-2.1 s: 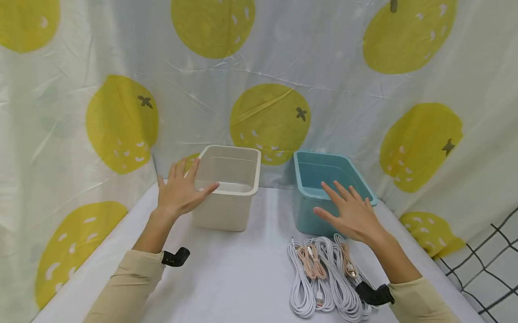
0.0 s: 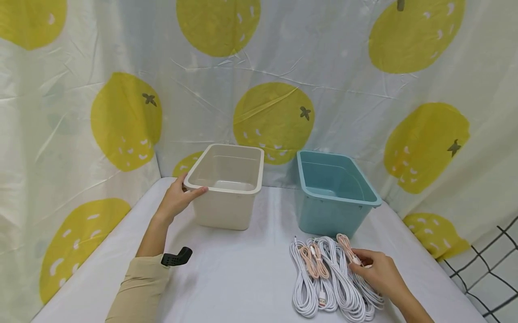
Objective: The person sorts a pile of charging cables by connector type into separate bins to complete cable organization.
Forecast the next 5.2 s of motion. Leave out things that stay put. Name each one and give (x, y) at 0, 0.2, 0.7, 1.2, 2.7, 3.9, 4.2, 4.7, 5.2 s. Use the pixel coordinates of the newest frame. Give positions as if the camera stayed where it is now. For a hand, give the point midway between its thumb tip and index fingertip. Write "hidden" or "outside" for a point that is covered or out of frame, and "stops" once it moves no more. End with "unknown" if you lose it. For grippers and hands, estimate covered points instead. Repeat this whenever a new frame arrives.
small pink coiled cable: (350, 250) (349, 248) (349, 242) (343, 231) (285, 182) (246, 164) (238, 183) hidden hidden
right hand: (356, 259) (358, 256) (356, 247) (349, 235) (291, 188) (251, 168) (247, 167) (248, 169) (254, 172)

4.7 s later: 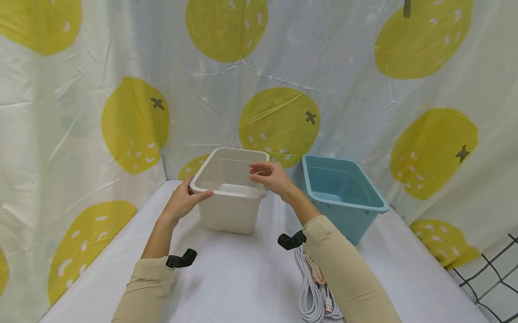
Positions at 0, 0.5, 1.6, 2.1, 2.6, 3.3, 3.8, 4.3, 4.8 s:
right hand: (254, 172) (260, 175) (284, 191) (301, 204) (315, 219) (330, 246) (333, 259) (333, 263) (329, 269)

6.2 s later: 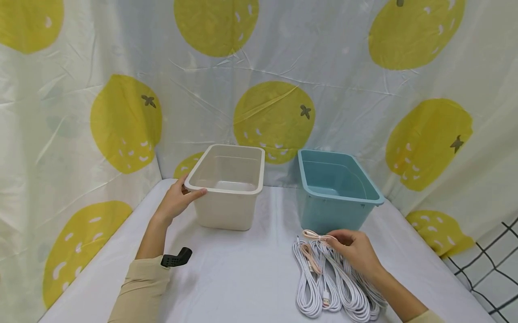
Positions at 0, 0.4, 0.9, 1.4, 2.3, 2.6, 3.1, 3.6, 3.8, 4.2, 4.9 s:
small pink coiled cable: (318, 236) (317, 223) (311, 207) (296, 193) (262, 172) (251, 169) hidden hidden hidden hidden hidden
right hand: (332, 238) (332, 226) (328, 208) (310, 195) (275, 171) (264, 168) (252, 167) (255, 169) (255, 169) (258, 171) (277, 176)

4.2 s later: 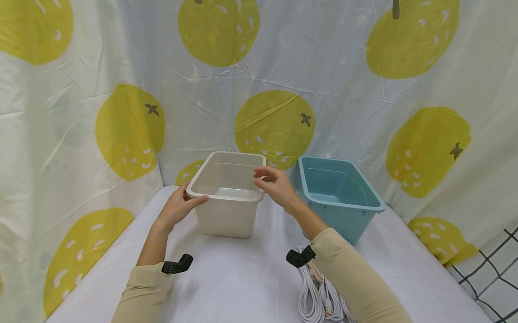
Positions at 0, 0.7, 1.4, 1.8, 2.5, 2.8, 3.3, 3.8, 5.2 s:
small pink coiled cable: (314, 271) (314, 271) (314, 271) (314, 271) (314, 271) (314, 271) (314, 271) (310, 265) (310, 234)
right hand: (259, 177) (277, 181) (292, 194) (302, 205) (313, 230) (314, 241) (316, 251) (313, 264) (317, 234)

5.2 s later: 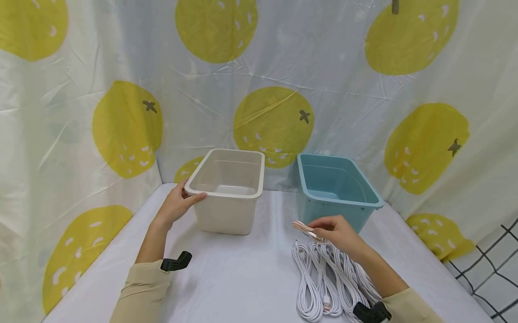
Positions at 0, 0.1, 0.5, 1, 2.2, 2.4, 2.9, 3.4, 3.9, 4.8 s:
small pink coiled cable: (308, 231) (307, 227) (300, 214) (281, 196) (247, 178) (242, 176) (237, 175) hidden hidden hidden
right hand: (316, 230) (315, 226) (308, 213) (289, 194) (253, 177) (249, 174) (245, 174) (245, 170) (254, 170) (281, 184)

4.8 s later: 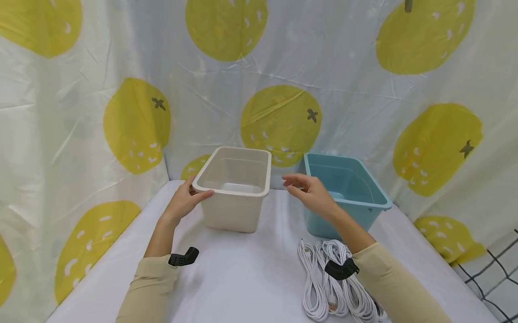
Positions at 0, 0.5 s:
right hand: (289, 183) (300, 186)

